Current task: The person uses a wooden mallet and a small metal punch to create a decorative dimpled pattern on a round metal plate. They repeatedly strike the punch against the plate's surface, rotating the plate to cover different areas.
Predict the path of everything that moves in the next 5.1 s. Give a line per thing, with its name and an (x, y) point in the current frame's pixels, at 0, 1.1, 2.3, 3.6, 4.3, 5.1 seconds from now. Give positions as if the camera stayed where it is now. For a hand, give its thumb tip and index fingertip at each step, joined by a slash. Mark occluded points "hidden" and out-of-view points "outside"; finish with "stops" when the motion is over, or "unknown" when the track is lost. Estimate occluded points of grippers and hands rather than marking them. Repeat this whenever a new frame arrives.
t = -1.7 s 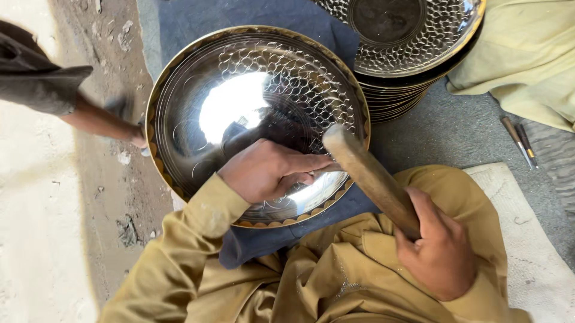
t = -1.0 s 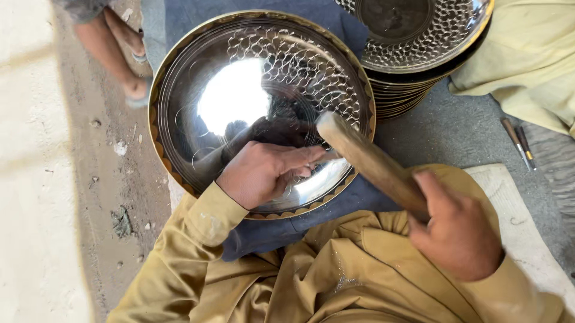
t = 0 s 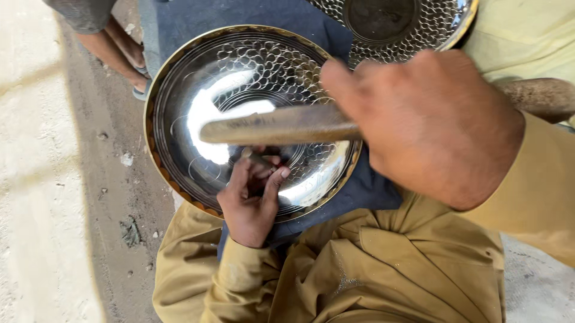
wooden stick mallet: (355, 120) (378, 156) (359, 123) (301, 128) (357, 121) (377, 213)
small metal punch: (260, 161) (299, 159) (278, 163) (257, 175) (283, 164) (324, 195)
left hand: (283, 169)/(266, 153) (296, 174)/(299, 148) (291, 179)/(279, 149) (281, 183)/(269, 177) (294, 184)/(286, 152) (302, 202)/(333, 189)
right hand: (371, 118)/(352, 85) (409, 182)/(403, 147) (414, 159)/(397, 119) (346, 130)/(314, 102) (413, 148)/(397, 106) (384, 239)/(394, 211)

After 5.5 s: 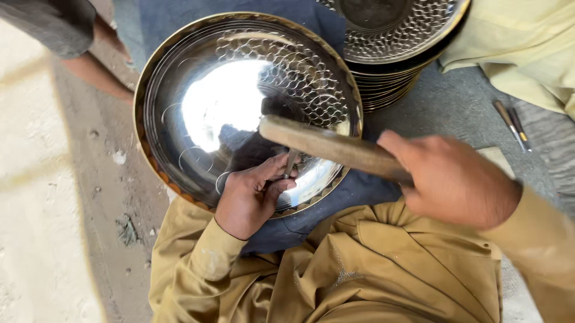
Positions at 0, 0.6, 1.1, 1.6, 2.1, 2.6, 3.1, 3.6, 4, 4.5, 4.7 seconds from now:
wooden stick mallet: (364, 155) (332, 105) (384, 167) (368, 212) (370, 177) (320, 109) (319, 83) (340, 89) (394, 117) (368, 126) (373, 144)
small metal punch: (291, 162) (290, 163) (312, 168) (318, 203) (315, 176) (265, 163) (180, 202) (242, 161) (292, 140) (277, 145) (288, 146)
shiny gold-rimmed metal plate: (248, 115) (248, 115) (248, 115) (248, 115) (248, 115) (248, 115) (231, 119) (239, 124) (240, 116) stops
left hand: (290, 186)/(290, 153) (290, 183)/(287, 153) (300, 188)/(316, 157) (305, 213)/(327, 206) (298, 198)/(317, 169) (278, 185)/(267, 158) (217, 203)/(188, 183) (264, 178)/(242, 148) (292, 160)/(290, 129) (285, 159)/(274, 129) (288, 162)/(290, 129)
right hand: (405, 188)/(383, 150) (388, 125)/(355, 83) (413, 193)/(404, 150) (382, 226)/(391, 207) (393, 208)/(389, 180) (360, 135)/(336, 101) (342, 124)/(352, 90) (339, 136)/(366, 103) (409, 152)/(426, 117) (433, 158)/(419, 121) (426, 174)/(417, 138)

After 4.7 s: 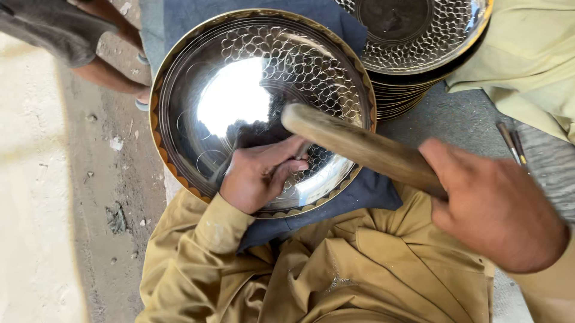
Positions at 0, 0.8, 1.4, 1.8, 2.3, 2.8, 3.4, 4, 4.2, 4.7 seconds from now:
wooden stick mallet: (386, 157) (407, 156) (356, 130) (314, 84) (367, 132) (373, 129) (398, 156) (415, 162) (389, 163) (349, 136)
small metal punch: (303, 150) (316, 148) (276, 151) (266, 154) (273, 151) (282, 149) (314, 152) (310, 154) (305, 152) (303, 152)
left hand: (300, 165)/(308, 133) (303, 166)/(319, 138) (283, 162)/(277, 138) (282, 163)/(270, 150) (272, 175)/(253, 165) (293, 166)/(288, 130) (292, 168)/(317, 142) (291, 168)/(312, 142) (288, 166)/(306, 138) (276, 169)/(263, 156)
right hand: (436, 192)/(431, 156) (400, 197)/(426, 176) (405, 155)/(387, 119) (371, 104)/(360, 66) (290, 167)/(295, 150) (413, 160)/(405, 116) (410, 206)/(414, 175) (405, 189)/(428, 167) (402, 195)/(411, 162) (377, 138)/(364, 116)

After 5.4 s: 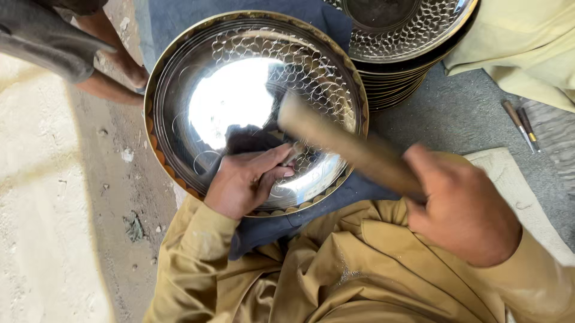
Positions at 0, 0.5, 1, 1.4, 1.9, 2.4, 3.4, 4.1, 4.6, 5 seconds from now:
wooden stick mallet: (373, 161) (382, 198) (375, 176) (340, 146) (298, 124) (369, 169) (354, 157) (276, 141) (341, 155) (371, 186)
small metal punch: (293, 153) (319, 178) (302, 157) (260, 163) (242, 170) (285, 161) (281, 157) (235, 172) (265, 169) (302, 173)
left hand: (284, 171)/(292, 147) (282, 182)/(322, 174) (275, 174)/(298, 150) (268, 171)/(256, 152) (265, 172)/(243, 165) (273, 177)/(285, 146) (264, 180)/(280, 148) (260, 174)/(240, 170) (273, 178)/(265, 155) (273, 184)/(305, 164)
right hand: (407, 196)/(407, 159) (362, 215)/(379, 208) (385, 202)/(390, 173) (391, 168)/(363, 132) (347, 127)/(321, 102) (398, 202)/(401, 169) (388, 189)/(380, 153) (314, 134)/(298, 111) (392, 180)/(371, 143) (370, 221)/(386, 204)

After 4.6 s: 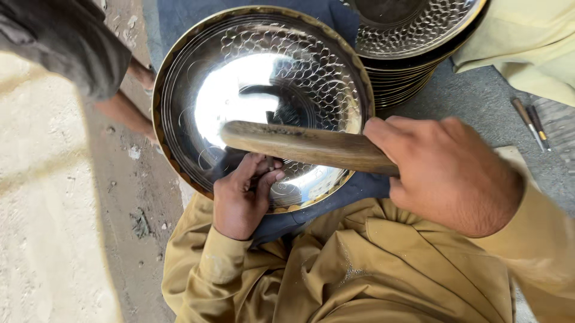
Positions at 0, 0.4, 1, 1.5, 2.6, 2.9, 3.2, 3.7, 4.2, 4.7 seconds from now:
wooden stick mallet: (346, 151) (376, 182) (366, 135) (307, 131) (322, 138) (342, 148) (363, 177) (354, 198) (321, 121) (354, 136)
small metal punch: (269, 163) (306, 169) (263, 153) (248, 161) (265, 163) (270, 163) (296, 169) (310, 187) (257, 172) (268, 172)
left hand: (276, 173)/(269, 149) (277, 179)/(309, 159) (270, 171)/(265, 148) (264, 175)/(251, 157) (274, 181)/(263, 177) (278, 179)/(272, 157) (288, 185)/(298, 161) (302, 219)/(321, 183) (279, 183)/(254, 163) (282, 182)/(267, 163)
right hand: (398, 177)/(378, 139) (374, 218)/(391, 201) (376, 174)/(390, 149) (351, 152)/(330, 123) (353, 132)/(344, 117) (395, 179)/(379, 137) (394, 211)/(391, 171) (359, 226)/(373, 213) (363, 151)/(351, 109) (382, 143)/(354, 122)

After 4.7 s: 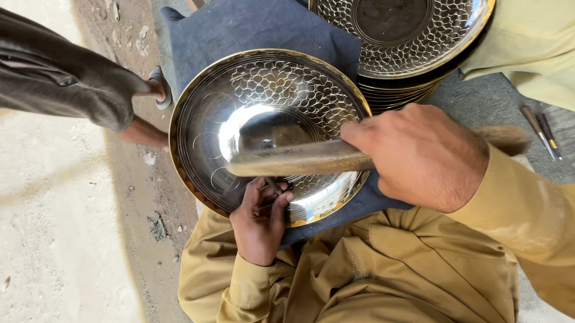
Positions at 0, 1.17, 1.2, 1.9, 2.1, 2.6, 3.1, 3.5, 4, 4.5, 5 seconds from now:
wooden stick mallet: (355, 154) (391, 199) (397, 201) (332, 152) (287, 140) (348, 148) (391, 176) (394, 179) (375, 178) (401, 193) (424, 201)
small metal punch: (273, 186) (323, 199) (324, 198) (256, 193) (256, 194) (272, 177) (303, 177) (295, 173) (301, 179) (316, 181) (331, 188)
left hand: (286, 195)/(271, 178) (301, 210)/(328, 190) (300, 210)/(327, 191) (282, 196)/(262, 194) (281, 196)/(260, 193) (289, 192)/(272, 172) (305, 198)/(311, 172) (299, 193)/(301, 162) (299, 195)/(304, 167) (307, 197)/(319, 168) (299, 195)/(333, 180)
right hand: (383, 161)/(355, 141) (382, 225)/(404, 223) (383, 224)/(405, 222) (369, 181)/(360, 143) (329, 135)/(311, 126) (386, 164)/(368, 134) (399, 208)/(413, 179) (393, 214)/(416, 200) (401, 211)/(405, 186) (402, 225)/(419, 209) (405, 224)/(428, 211)

